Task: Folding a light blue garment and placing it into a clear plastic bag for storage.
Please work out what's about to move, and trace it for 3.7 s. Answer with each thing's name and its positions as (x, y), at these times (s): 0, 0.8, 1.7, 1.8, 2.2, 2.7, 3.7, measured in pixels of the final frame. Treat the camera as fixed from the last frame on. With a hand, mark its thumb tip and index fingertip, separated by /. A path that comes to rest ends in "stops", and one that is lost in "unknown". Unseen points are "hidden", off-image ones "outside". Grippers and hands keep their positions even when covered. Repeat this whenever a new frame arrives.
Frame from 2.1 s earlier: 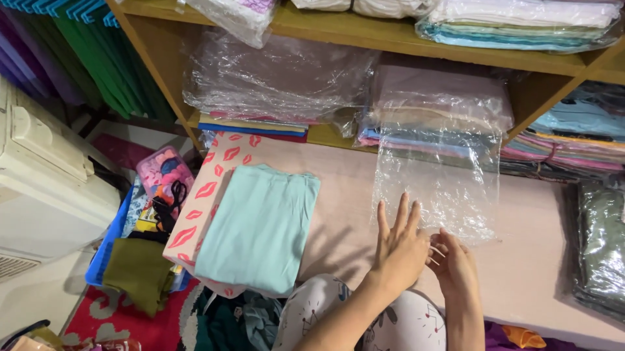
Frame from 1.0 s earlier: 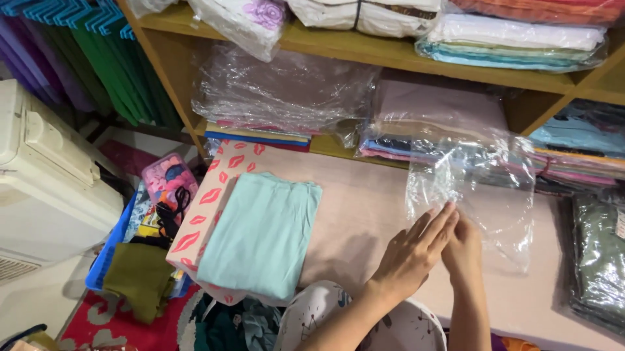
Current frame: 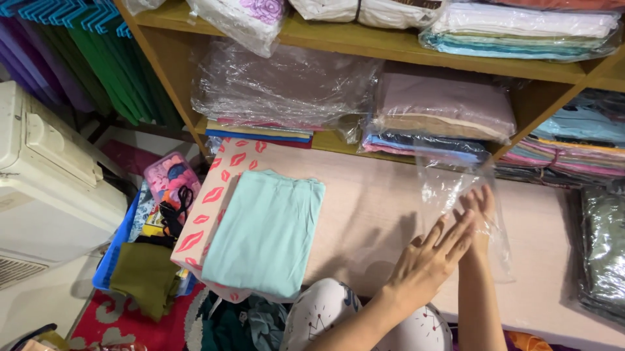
light blue folded garment: (265, 232) (265, 232) (269, 228) (269, 227) (267, 230) (258, 223) (387, 318)
clear plastic bag: (463, 214) (423, 219) stops
left hand: (429, 256)/(476, 223) (262, 200)/(257, 190) (247, 172)/(243, 172) (246, 172)/(241, 171) (241, 188)/(228, 190) (248, 184)/(240, 178) (345, 263)/(342, 253)
right hand: (469, 196)/(484, 186) (329, 224)/(335, 220) (312, 191)/(313, 188) (316, 187)/(316, 185) (303, 205)/(324, 203) (305, 192)/(312, 191) (415, 295)/(427, 285)

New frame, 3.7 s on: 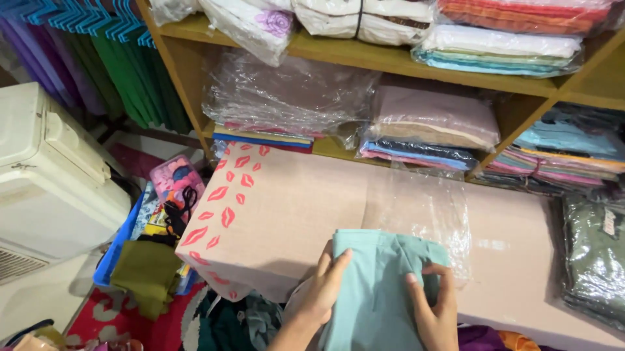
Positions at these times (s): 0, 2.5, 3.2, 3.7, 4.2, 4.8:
light blue folded garment: (383, 297) (475, 306) (422, 298) (435, 278) (456, 256) (437, 233)
clear plastic bag: (422, 216) (424, 215) (431, 209) (443, 216) (454, 231) (439, 226)
left hand: (344, 253)/(342, 246) (426, 249)/(451, 238) (410, 252)/(459, 235) (442, 252)/(471, 246) (427, 257)/(447, 229) (401, 271)/(401, 234)
right hand: (409, 285)/(421, 275) (476, 294)/(483, 304) (432, 276)/(438, 267) (448, 313)/(452, 307) (458, 226)/(455, 225) (444, 193)/(444, 188)

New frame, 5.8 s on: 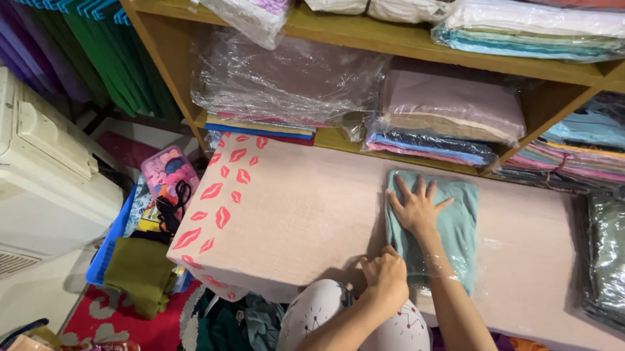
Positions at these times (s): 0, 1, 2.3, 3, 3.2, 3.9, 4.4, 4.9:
left hand: (391, 271)/(385, 256) (384, 266)/(380, 249) (375, 267)/(391, 253) (369, 275)/(370, 282) (372, 269)/(370, 272) (385, 253)/(378, 260) (375, 249)/(371, 256) (371, 248)/(366, 254)
right hand: (387, 193)/(397, 177) (418, 217)/(432, 205) (491, 335)/(486, 299) (470, 310)/(468, 306) (479, 306)/(472, 303) (482, 301)/(479, 299) (482, 289)/(477, 289) (441, 285)/(441, 276)

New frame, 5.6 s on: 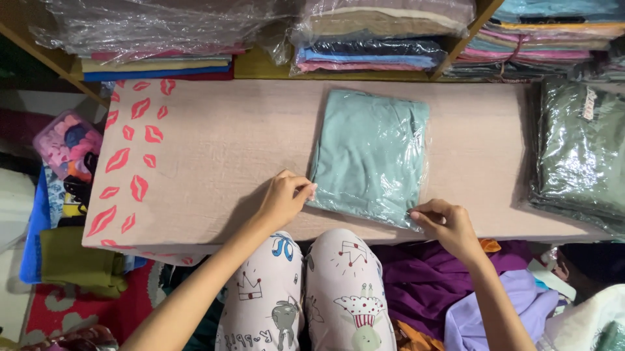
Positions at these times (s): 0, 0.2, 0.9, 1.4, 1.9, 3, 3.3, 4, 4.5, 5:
light blue folded garment: (370, 159) (370, 160) (368, 159) (372, 159) (371, 155) (371, 157) (371, 157) (371, 159) (372, 138) (362, 176)
clear plastic bag: (371, 159) (371, 160) (369, 159) (373, 159) (372, 155) (372, 157) (372, 157) (372, 158) (372, 138) (364, 176)
left hand: (313, 189)/(311, 195) (313, 189)/(312, 194) (312, 189)/(308, 193) (314, 189)/(308, 185) (314, 186)/(308, 184) (311, 187)/(308, 190) (312, 187)/(308, 192) (318, 189)/(309, 193) (370, 151)/(365, 160) (424, 90)/(431, 86)
right hand: (411, 218)/(412, 213) (416, 224)/(415, 219) (415, 213)/(417, 214) (416, 215)/(424, 213) (354, 215)/(348, 190) (326, 196)/(339, 151) (320, 192)/(333, 151) (347, 163)/(351, 132) (381, 195)/(390, 176) (431, 158)/(432, 154)

